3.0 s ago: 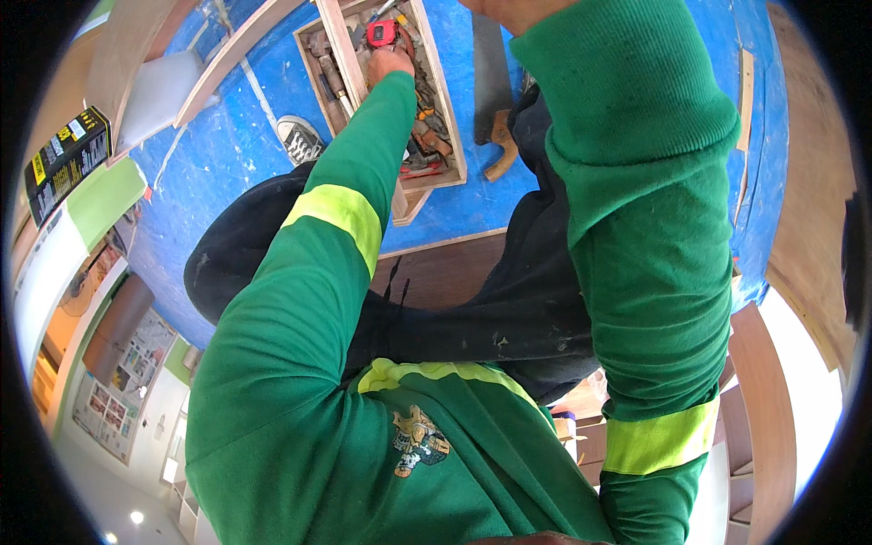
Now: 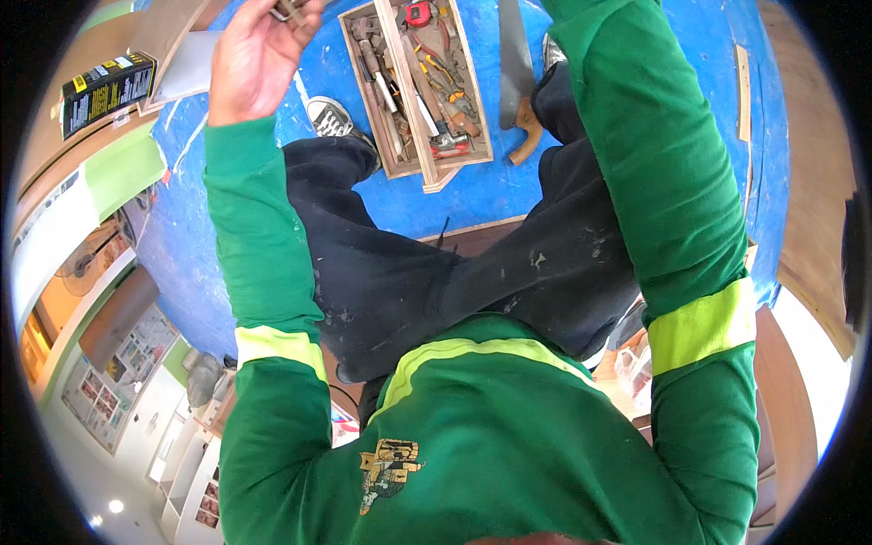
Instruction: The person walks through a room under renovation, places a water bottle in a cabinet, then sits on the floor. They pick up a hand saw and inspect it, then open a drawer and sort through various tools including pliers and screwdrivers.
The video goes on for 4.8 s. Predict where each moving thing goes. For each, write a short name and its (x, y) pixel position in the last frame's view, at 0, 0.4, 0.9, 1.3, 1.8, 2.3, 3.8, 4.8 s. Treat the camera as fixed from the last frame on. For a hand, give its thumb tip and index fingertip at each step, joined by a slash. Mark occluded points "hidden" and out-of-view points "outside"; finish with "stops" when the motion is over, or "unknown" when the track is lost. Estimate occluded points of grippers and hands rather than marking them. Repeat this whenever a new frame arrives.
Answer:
bunch of drill bits and hex keys: (290, 12) (262, 14) (230, 18) (200, 49) (208, 41) (237, 29) outside outside
left hand: outside outside (207, 4)/outside (180, 39)/(207, 20) (189, 30)/(216, 13) outside outside outside
right hand: outside outside (436, 47)/(433, 42) (435, 37)/(437, 39) (430, 35)/(432, 35) (438, 55)/(446, 58) outside outside

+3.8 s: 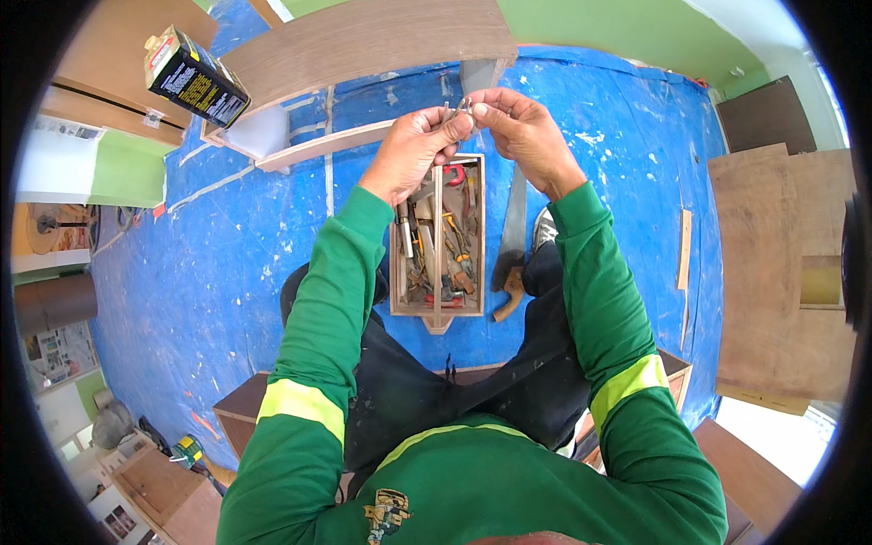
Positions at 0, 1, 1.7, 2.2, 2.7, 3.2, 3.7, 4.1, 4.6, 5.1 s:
bunch of drill bits and hex keys: (454, 114) (453, 118) (450, 116) (447, 114) (434, 110) (444, 107) (445, 105) hidden hidden hidden
left hand: (470, 118)/(472, 130) (465, 126)/(462, 134) (463, 118)/(473, 129) (464, 119)/(470, 129) (461, 112)/(457, 121) (457, 109)/(459, 124) (454, 106)/(462, 117) (461, 103)/(461, 121) (481, 112)/(477, 121) (478, 110)/(477, 119)
right hand: (479, 106)/(470, 105) (503, 94)/(498, 93) (495, 96)/(489, 98) (479, 109)/(479, 115) (468, 110)/(470, 113) (475, 107)/(474, 111) (480, 104)/(475, 111) (488, 89)/(480, 105) (487, 100)/(487, 114) (488, 102)/(489, 112)

